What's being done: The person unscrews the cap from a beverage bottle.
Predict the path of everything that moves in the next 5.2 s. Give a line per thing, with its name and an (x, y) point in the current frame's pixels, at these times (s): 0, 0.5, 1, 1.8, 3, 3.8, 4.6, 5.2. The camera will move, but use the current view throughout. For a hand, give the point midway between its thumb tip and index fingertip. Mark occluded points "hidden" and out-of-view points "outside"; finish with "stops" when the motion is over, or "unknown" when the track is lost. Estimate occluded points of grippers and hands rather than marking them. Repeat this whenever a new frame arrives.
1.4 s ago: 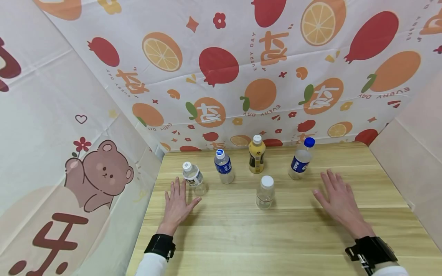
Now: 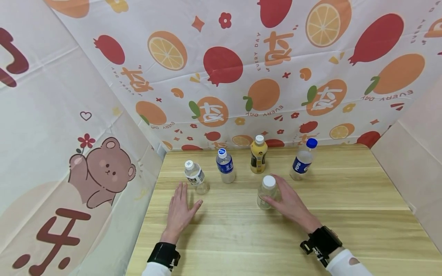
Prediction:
clear bottle with pale green label: (267, 194) (267, 194) (269, 190) (266, 190) (256, 192) (255, 198) (254, 201) (251, 200)
white bottle cap: (269, 182) (269, 181) (276, 177) (280, 178) (278, 183) (278, 188) (274, 190) (272, 190)
left hand: (189, 196) (194, 201) (226, 198) (262, 193) (252, 196) (252, 203) (251, 208) (248, 206)
right hand: (266, 188) (266, 190) (270, 184) (269, 184) (277, 178) (274, 190) stops

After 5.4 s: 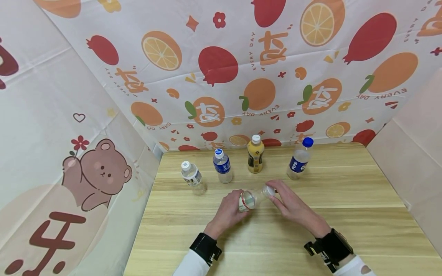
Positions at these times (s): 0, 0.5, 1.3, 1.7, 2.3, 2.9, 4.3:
white bottle cap: (269, 191) (271, 191) (271, 191) (272, 193) (273, 193) (274, 192) (280, 203)
right hand: (268, 193) (271, 188) (268, 193) (269, 195) (269, 194) (270, 194) (277, 206)

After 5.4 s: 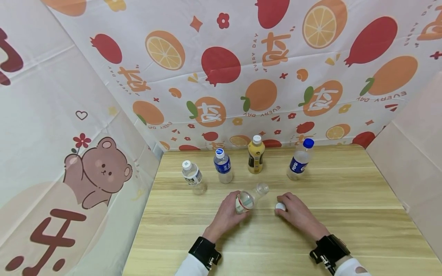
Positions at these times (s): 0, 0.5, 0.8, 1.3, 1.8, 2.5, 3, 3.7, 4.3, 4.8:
clear bottle with pale green label: (246, 201) (251, 198) (255, 197) (259, 196) (265, 196) (306, 189) (326, 183) (333, 175) (333, 175) (337, 173)
left hand: (244, 207) (249, 203) (254, 203) (259, 202) (259, 202) (239, 198) (235, 200) stops
right hand: (277, 207) (272, 195) (266, 194) (264, 188) (272, 188) (315, 182) (337, 176) (342, 168) (341, 168) (359, 167)

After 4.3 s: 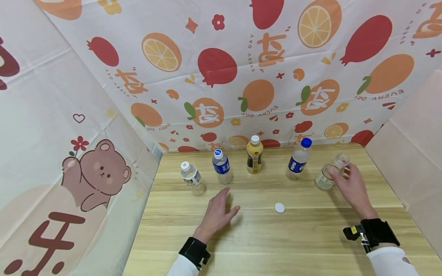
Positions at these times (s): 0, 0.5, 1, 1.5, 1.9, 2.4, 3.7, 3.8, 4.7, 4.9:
Pepsi bottle with blue cap: (298, 161) (298, 161) (298, 161) (298, 161) (298, 161) (298, 160) (288, 172) (285, 173) (266, 185) (264, 187)
left hand: (231, 200) (232, 199) (231, 200) (231, 200) (232, 201) (231, 201) (243, 195) (246, 194) (259, 192) (259, 191)
right hand: (340, 167) (357, 165) (338, 160) (319, 155) (313, 152) (304, 151) (301, 166) (299, 168) (278, 179) (274, 181)

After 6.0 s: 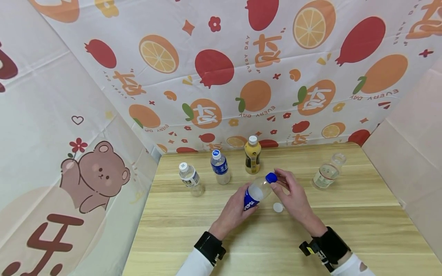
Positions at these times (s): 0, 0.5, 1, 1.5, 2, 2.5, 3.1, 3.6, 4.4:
Pepsi bottle with blue cap: (254, 195) (253, 198) (251, 201) stops
left hand: (253, 198) (250, 202) (250, 207) (250, 209) (252, 213) (252, 215) (252, 214) (251, 214) (249, 210)
right hand: (273, 179) (271, 185) (267, 191) (266, 192) (267, 194) (266, 194) (266, 194) (266, 194) (267, 186)

